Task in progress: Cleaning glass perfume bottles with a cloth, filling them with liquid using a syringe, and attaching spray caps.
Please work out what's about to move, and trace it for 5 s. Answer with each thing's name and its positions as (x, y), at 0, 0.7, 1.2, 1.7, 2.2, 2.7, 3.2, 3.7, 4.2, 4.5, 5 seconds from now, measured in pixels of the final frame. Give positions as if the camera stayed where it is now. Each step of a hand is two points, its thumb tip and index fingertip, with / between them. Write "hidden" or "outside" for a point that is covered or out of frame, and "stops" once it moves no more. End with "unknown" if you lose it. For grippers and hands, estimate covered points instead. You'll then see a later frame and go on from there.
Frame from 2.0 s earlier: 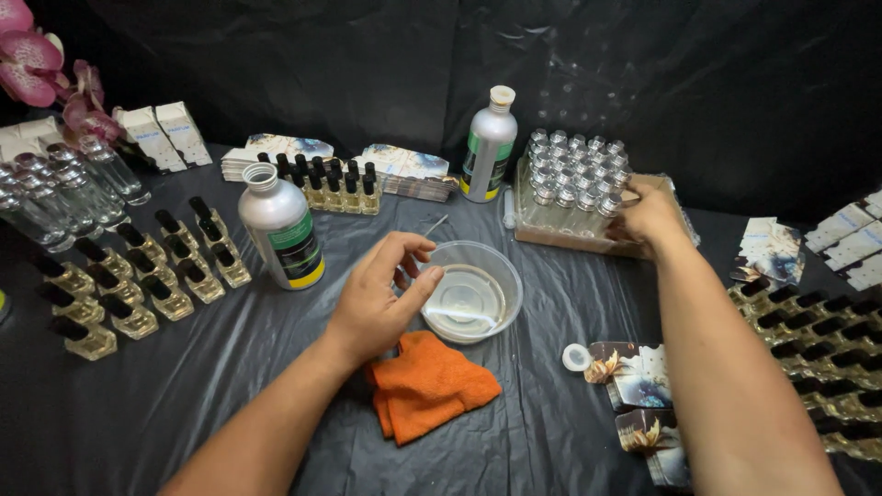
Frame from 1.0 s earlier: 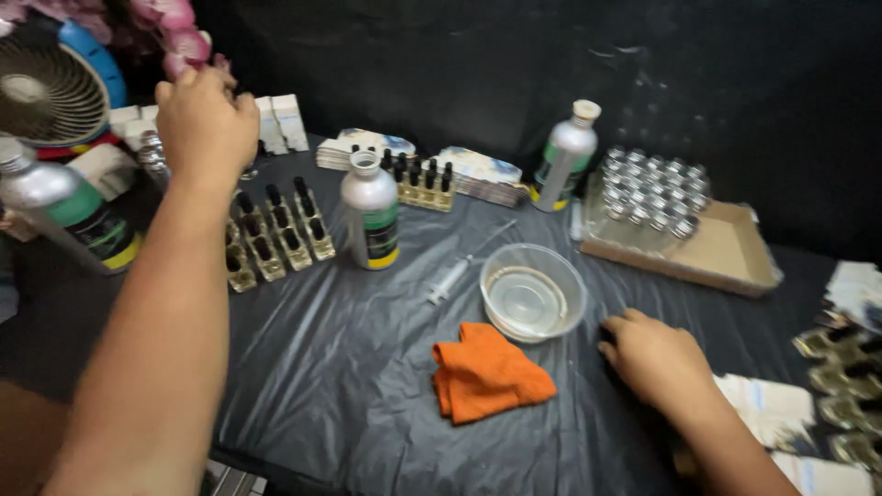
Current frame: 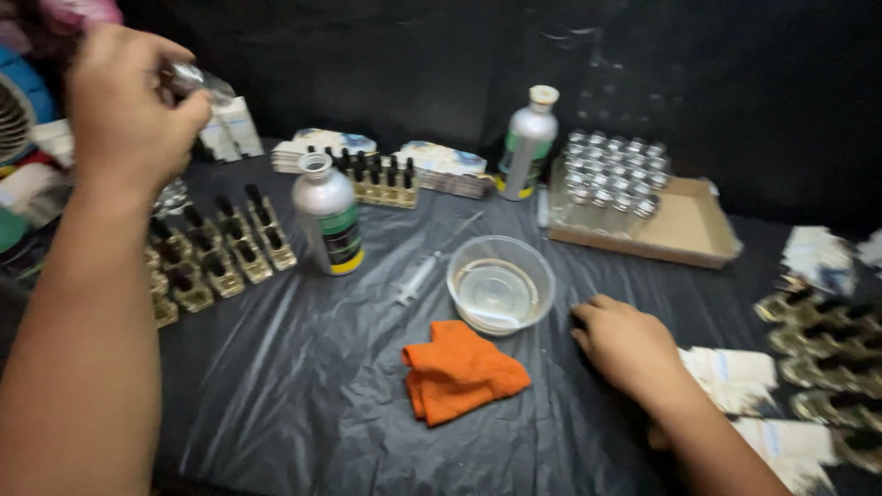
clear glass perfume bottle: (201, 85) (477, 340) (484, 352) (485, 318) (481, 314) (493, 326) (494, 320) (492, 309) (470, 281) (473, 285) (492, 285)
shiny silver bottle cap: hidden (529, 333) (530, 348) (599, 304) (580, 329) hidden hidden hidden (578, 331) stops
silver spray pump with dip tube: hidden hidden hidden (524, 308) (520, 305) (532, 320) (535, 314) (538, 308) (611, 300) (595, 319) hidden
left hand: (195, 92)/(185, 57) (505, 314)/(519, 296) (512, 325)/(498, 368) (499, 304)/(498, 323) (493, 299)/(492, 322) (504, 349)/(506, 310) (499, 320)/(506, 322) (498, 311)/(505, 306) (468, 286)/(478, 274) (473, 295)/(483, 272) (495, 305)/(495, 264)
right hand: (576, 334)/(578, 322) (509, 335)/(509, 308) (516, 339)/(519, 339) (577, 297)/(592, 299) (562, 338)/(579, 321) (537, 300)/(539, 328) (540, 303)/(536, 317) (533, 300)/(531, 296) (610, 304)/(610, 290) (593, 331)/(590, 318) (565, 277)/(561, 267)

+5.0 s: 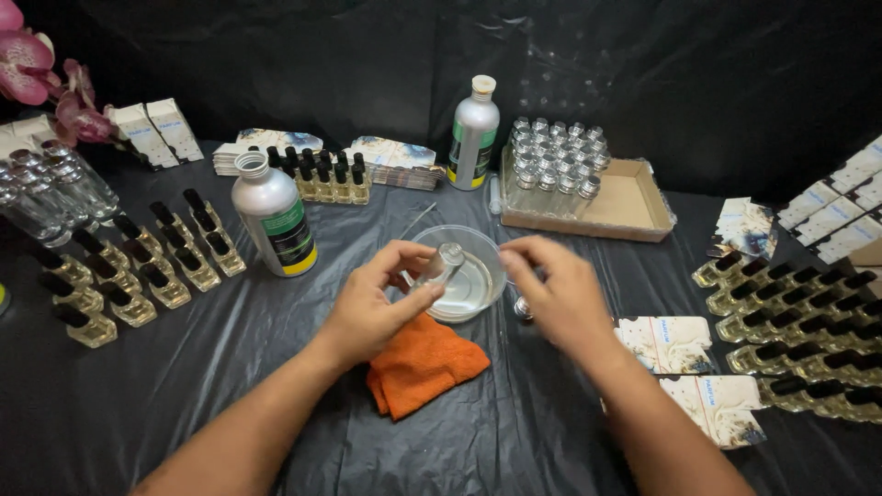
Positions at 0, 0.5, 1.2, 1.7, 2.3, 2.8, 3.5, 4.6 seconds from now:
clear glass perfume bottle: (437, 270) (458, 278) (478, 259) (473, 259) stops
plastic syringe with long needle: hidden hidden (374, 255) (301, 186) (158, 116) (201, 104) (199, 98) (168, 64)
left hand: (438, 288)/(436, 248) (443, 285)/(441, 252) (371, 272)/(350, 263) (298, 195)/(277, 176) (136, 91)/(121, 69) (180, 78)/(201, 80) (172, 57)/(207, 44) (184, 42)/(151, 13)
right hand: (503, 254)/(500, 246) (446, 307)/(462, 263) (466, 283)/(489, 248) (461, 281)/(483, 248) (463, 283)/(478, 254) stops

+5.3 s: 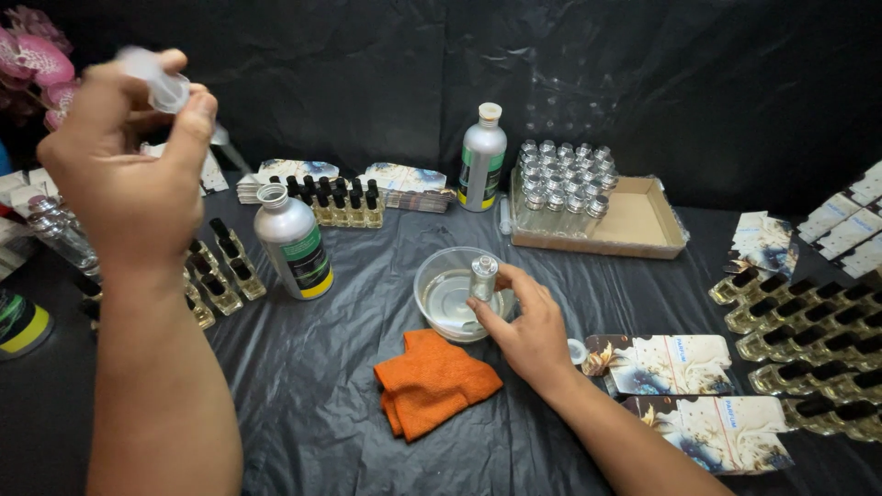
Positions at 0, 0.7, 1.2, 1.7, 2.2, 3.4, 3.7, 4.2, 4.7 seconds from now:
clear glass perfume bottle: (482, 281) (483, 275) (481, 274) (472, 279) (461, 272) (475, 286) (479, 287) (476, 274) (484, 278)
plastic syringe with long needle: (197, 116) (381, 157) (383, 158) (411, 195) (399, 177) (413, 177) (407, 181) stops
left hand: (201, 89)/(182, 80) (388, 156)/(381, 130) (392, 162)/(385, 134) (423, 182)/(429, 171) (361, 130)/(422, 170) (381, 139)/(445, 151) (386, 141)/(444, 168) (380, 136)/(440, 153) (381, 135)/(448, 137)
right hand: (472, 304)/(488, 274) (473, 296)/(489, 265) (471, 297)/(490, 264) (464, 309)/(479, 269) (456, 298)/(470, 258) (455, 301)/(476, 278) (460, 299)/(483, 281) (469, 292)/(475, 260) (465, 286)/(493, 264)

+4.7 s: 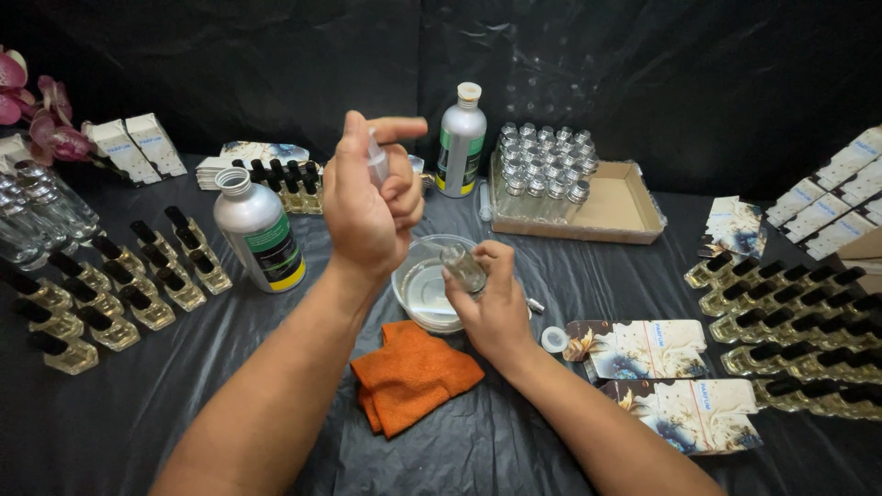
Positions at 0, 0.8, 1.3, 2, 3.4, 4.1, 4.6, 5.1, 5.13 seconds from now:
left hand: (350, 116)/(425, 119) (344, 115)/(421, 113) (347, 119)/(421, 132) (346, 112)/(417, 102) (338, 111)/(413, 98) (343, 117)/(418, 120) stops
right hand: (444, 278)/(473, 254) (432, 283)/(458, 250) (435, 286)/(456, 254) (433, 287)/(456, 257) (443, 285)/(443, 244) (441, 286)/(444, 233) (436, 289)/(456, 255) (446, 284)/(451, 248) (443, 284)/(452, 249)

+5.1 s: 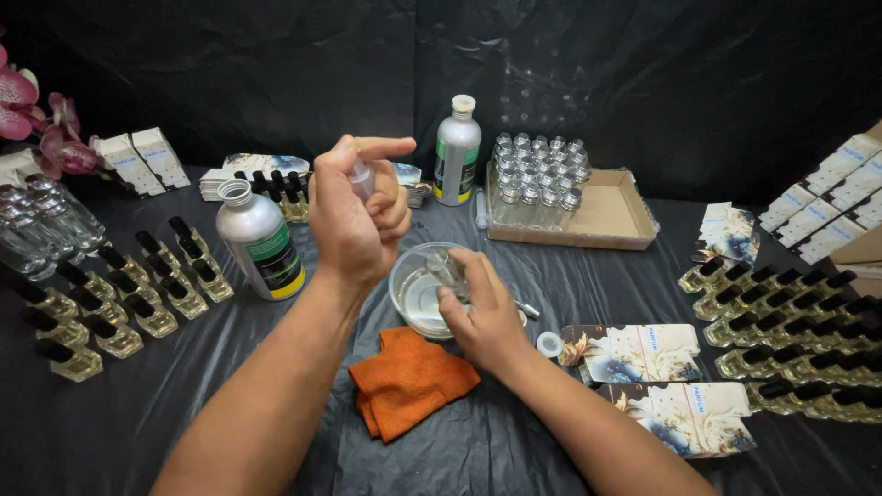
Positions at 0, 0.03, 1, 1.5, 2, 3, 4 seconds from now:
clear glass perfume bottle: (448, 273) (448, 273) (444, 279) (451, 279) (453, 277) (479, 269) (480, 273)
plastic syringe with long needle: (361, 179) (361, 176) (365, 174) (364, 172) (323, 173) (309, 185) (370, 196)
left hand: (342, 133)/(412, 133) (341, 130)/(410, 127) (337, 126)/(411, 115) (329, 124)/(398, 103) (298, 131)/(345, 98) (331, 193)/(327, 187) (382, 204)/(379, 204)
right hand: (442, 290)/(446, 255) (439, 290)/(447, 256) (424, 294)/(444, 261) (429, 290)/(455, 264) (431, 291)/(456, 263) (460, 278)/(481, 249) (461, 278)/(480, 246)

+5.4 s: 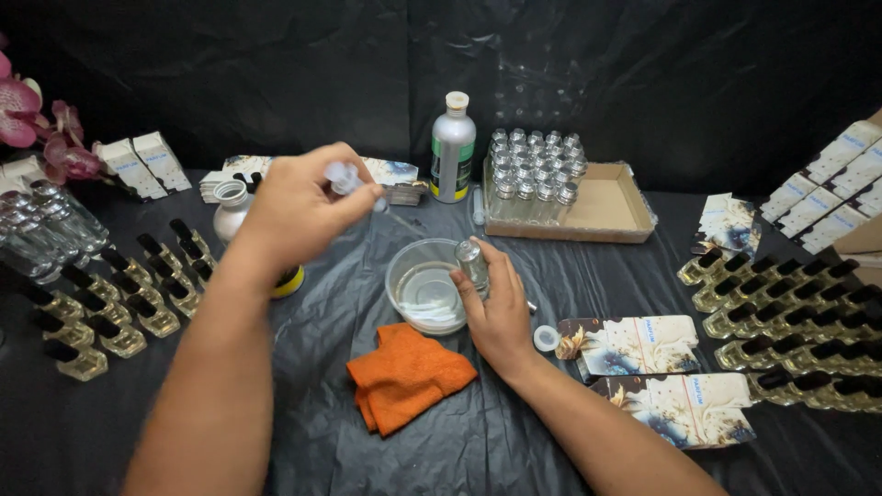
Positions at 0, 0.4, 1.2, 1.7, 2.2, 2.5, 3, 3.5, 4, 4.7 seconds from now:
clear glass perfume bottle: (473, 266) (472, 268) (485, 243) (462, 221) (457, 240) (457, 242) (459, 241) (456, 245) (456, 260) (451, 250)
plastic syringe with long needle: (358, 189) (334, 216) (361, 273) hidden hidden hidden hidden hidden hidden hidden
left hand: (375, 193)/(369, 186) (352, 224)/(333, 211) (363, 282)/(350, 272) (390, 281)/(378, 296) (387, 270)/(383, 294) stops
right hand: (453, 275)/(472, 242) (451, 275)/(469, 243) (475, 245)/(498, 205) (440, 238)/(445, 193) (441, 249)/(457, 207) (444, 254)/(454, 213) (445, 252)/(459, 212) (442, 256)/(452, 216) (440, 270)/(446, 231) (436, 258)/(447, 217)

